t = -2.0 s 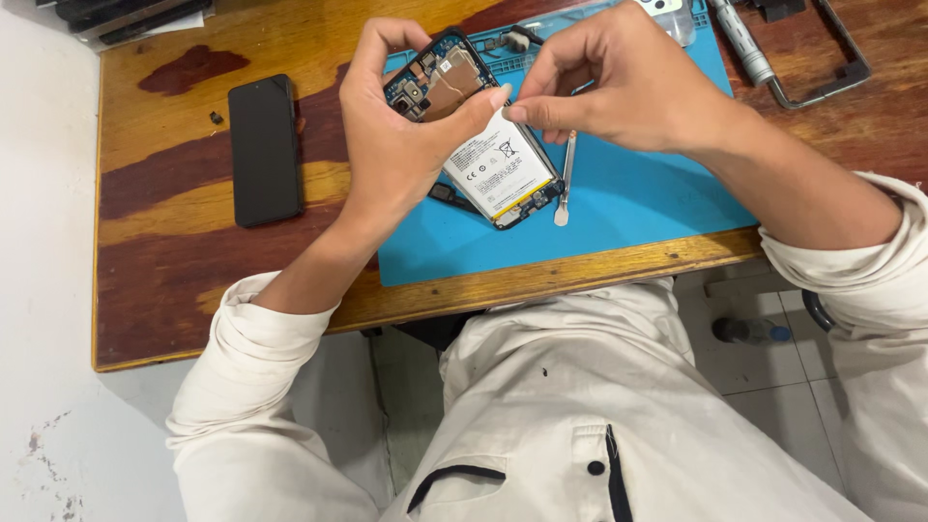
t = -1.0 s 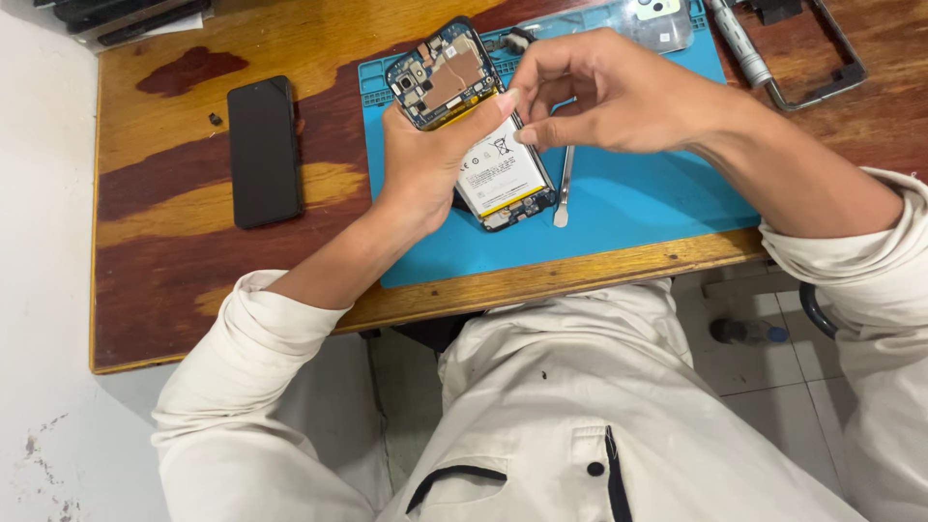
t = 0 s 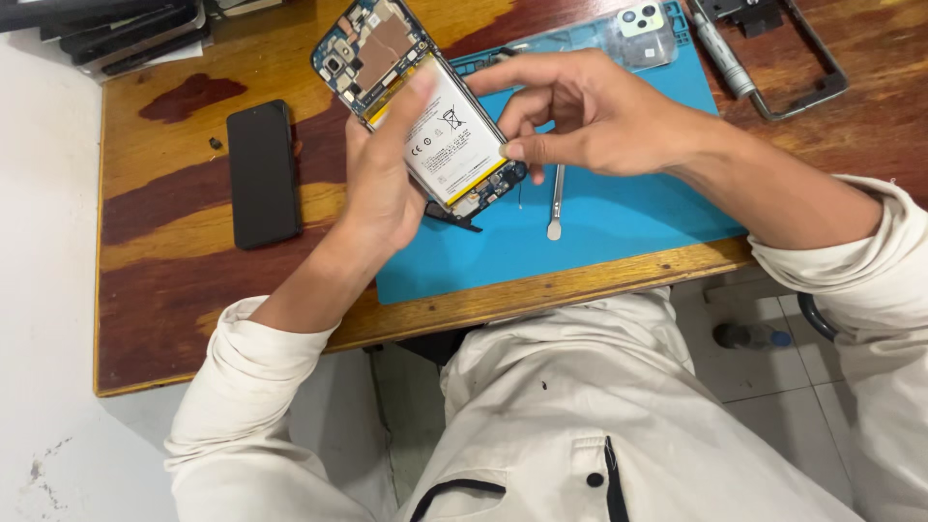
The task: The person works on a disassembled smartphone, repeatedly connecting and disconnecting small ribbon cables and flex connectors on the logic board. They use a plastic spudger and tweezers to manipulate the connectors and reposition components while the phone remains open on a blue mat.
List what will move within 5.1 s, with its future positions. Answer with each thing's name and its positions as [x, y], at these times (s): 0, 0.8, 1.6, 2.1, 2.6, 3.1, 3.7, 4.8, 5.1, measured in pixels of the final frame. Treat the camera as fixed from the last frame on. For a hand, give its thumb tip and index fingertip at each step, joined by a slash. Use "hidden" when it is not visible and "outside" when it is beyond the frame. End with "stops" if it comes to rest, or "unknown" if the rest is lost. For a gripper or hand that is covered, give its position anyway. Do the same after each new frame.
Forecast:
opened smartphone with exposed white battery: [420, 110] [512, 241] [523, 192] [517, 191] [510, 182] [501, 178] stops
left hand: [419, 76]/[433, 68] [509, 183]/[534, 194] [506, 146]/[507, 113] [506, 142]/[505, 122] [494, 124]/[464, 172] [486, 115]/[455, 172] [485, 112]/[453, 169] stops
right hand: [508, 155]/[459, 93] [536, 160]/[517, 147] [537, 101]/[527, 72] [536, 101]/[515, 86] [545, 69]/[506, 71] [551, 65]/[550, 73] [545, 92]/[545, 91] [547, 88]/[539, 80] [547, 85]/[539, 80]

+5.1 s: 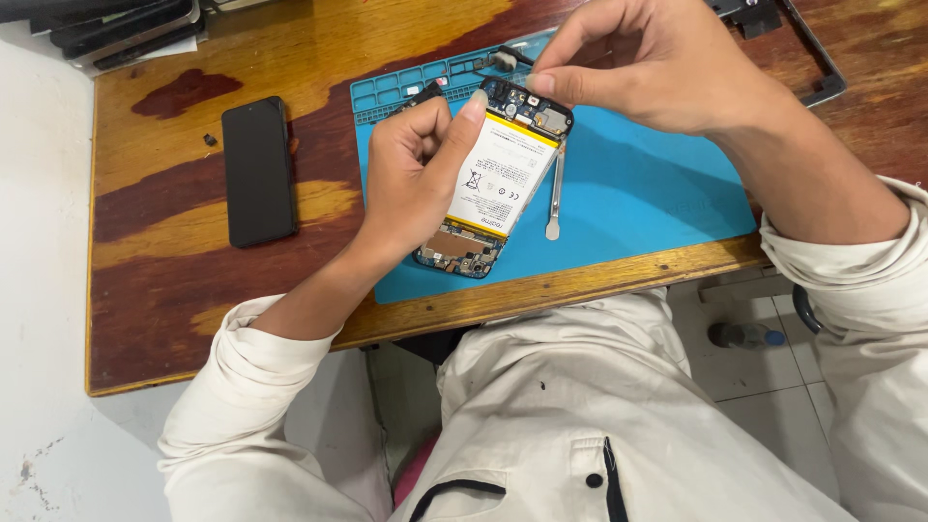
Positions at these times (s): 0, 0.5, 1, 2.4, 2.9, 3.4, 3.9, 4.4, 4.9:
opened smartphone with exposed white battery: [493, 178] [493, 178] [492, 178] [504, 86] [505, 83] stops
left hand: [477, 109]/[445, 169] [476, 107]/[447, 164] [475, 105]/[443, 166] [411, 80]/[463, 81] [410, 68]/[416, 61] [425, 68]/[408, 22] [426, 68]/[408, 50] [424, 75]/[412, 43] [428, 72]/[411, 35]
right hand: [547, 84]/[538, 79] [543, 101]/[539, 90] [544, 106]/[540, 91] [520, 179]/[472, 119] [520, 181]/[466, 137] [522, 188]/[464, 141] [518, 178]/[463, 138] [514, 169]/[475, 130] [520, 170]/[473, 130]

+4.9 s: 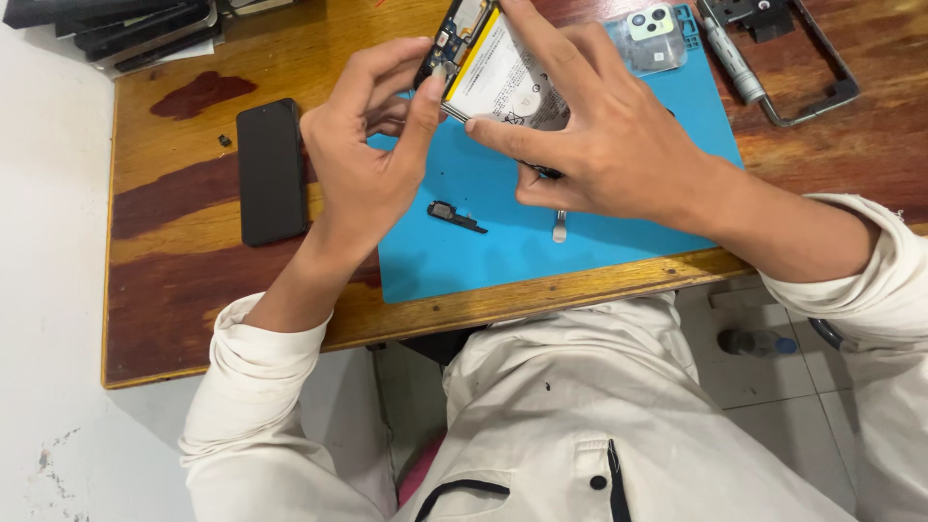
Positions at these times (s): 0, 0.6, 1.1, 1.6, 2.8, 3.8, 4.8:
opened smartphone with exposed white battery: [512, 81] [514, 80] [517, 79] [529, 91] [552, 92] [539, 102] [544, 102]
left hand: [437, 74]/[421, 39] [441, 80]/[438, 49] [435, 87]/[439, 53] [459, 96]/[457, 60] [473, 102]/[456, 55] [472, 97]/[464, 67] [476, 106]/[467, 74]
right hand: [528, 172]/[481, 132] [525, 172]/[480, 131] [525, 168]/[477, 119] [533, 167]/[490, 64] [551, 172]/[502, 73] [544, 168]/[523, 69] [544, 179]/[513, 83]

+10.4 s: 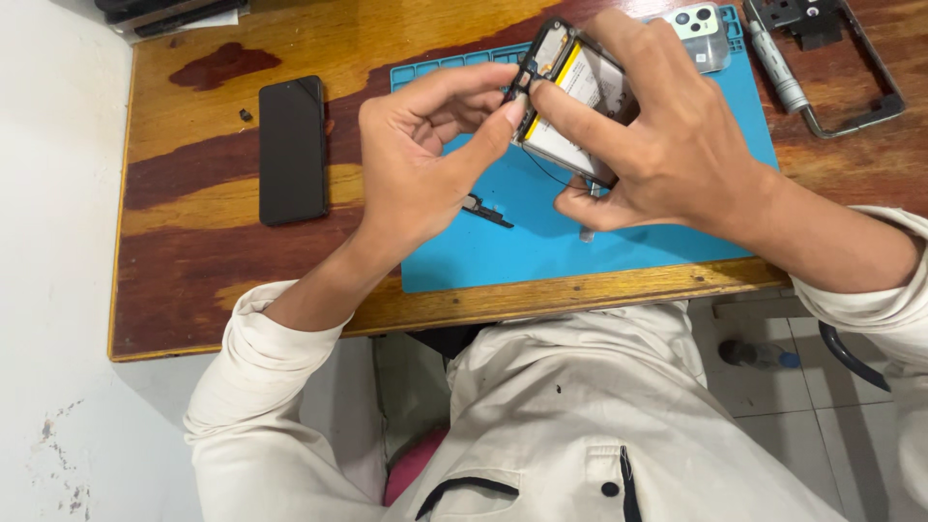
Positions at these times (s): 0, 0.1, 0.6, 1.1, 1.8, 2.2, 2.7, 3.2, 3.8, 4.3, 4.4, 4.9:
opened smartphone with exposed white battery: [590, 104] [590, 104] [588, 99] [538, 180] [462, 83] [372, 34] [411, 153] [464, 184] [476, 207] stops
small black loudspeaker module: [487, 213] [487, 213] [487, 213] [487, 213] [487, 213] [474, 201] [574, 132] hidden hidden hidden hidden hidden
left hand: [515, 117]/[515, 69] [512, 114]/[512, 71] [496, 104]/[497, 56] [483, 126]/[486, 129] [477, 123]/[468, 86] [402, 46]/[391, 22] [392, 149]/[388, 123] [431, 221]/[405, 141] [451, 266]/[417, 176] [493, 260]/[440, 179] [492, 256]/[445, 179] [511, 251]/[472, 172]
right hand: [562, 182]/[548, 94] [559, 174]/[536, 92] [581, 161]/[541, 90] [583, 225]/[509, 155] [563, 155]/[577, 116] [486, 218]/[484, 202] [537, 147]/[521, 65] [520, 229]/[490, 128] [515, 235]/[497, 161] [521, 216]/[508, 164] [523, 213]/[510, 160] [557, 168]/[535, 152]

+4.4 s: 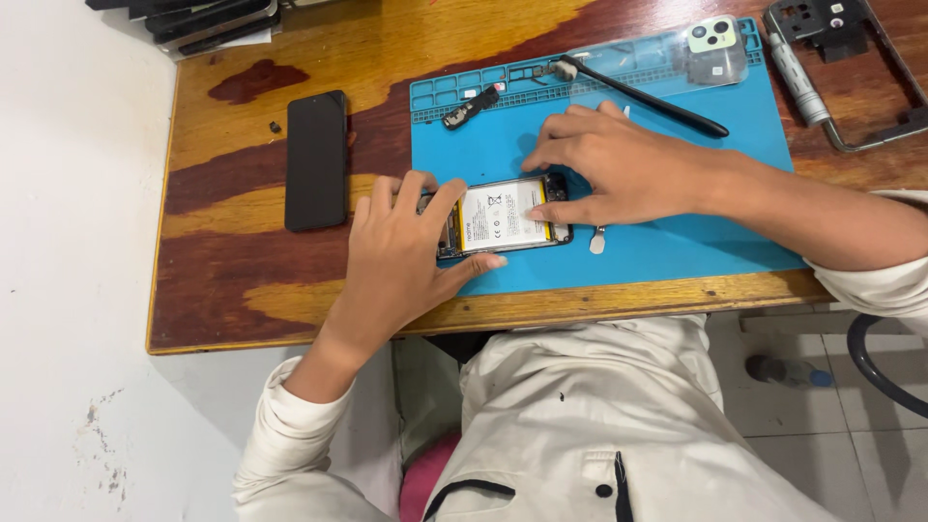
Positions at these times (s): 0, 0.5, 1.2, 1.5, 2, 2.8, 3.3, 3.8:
left hand: [506, 264]/[461, 188] [524, 259]/[487, 182] [548, 240]/[528, 173] [551, 237]/[545, 174] [556, 239]/[538, 170] [517, 223]/[465, 183] [550, 234]/[500, 174] [539, 240]/[459, 167]
right hand: [538, 222]/[527, 169] [573, 178]/[552, 162] [578, 190]/[560, 170] [591, 189]/[564, 177] [576, 195]/[555, 174] [584, 166]/[570, 154] [593, 179]/[571, 153] [564, 198]/[566, 179]

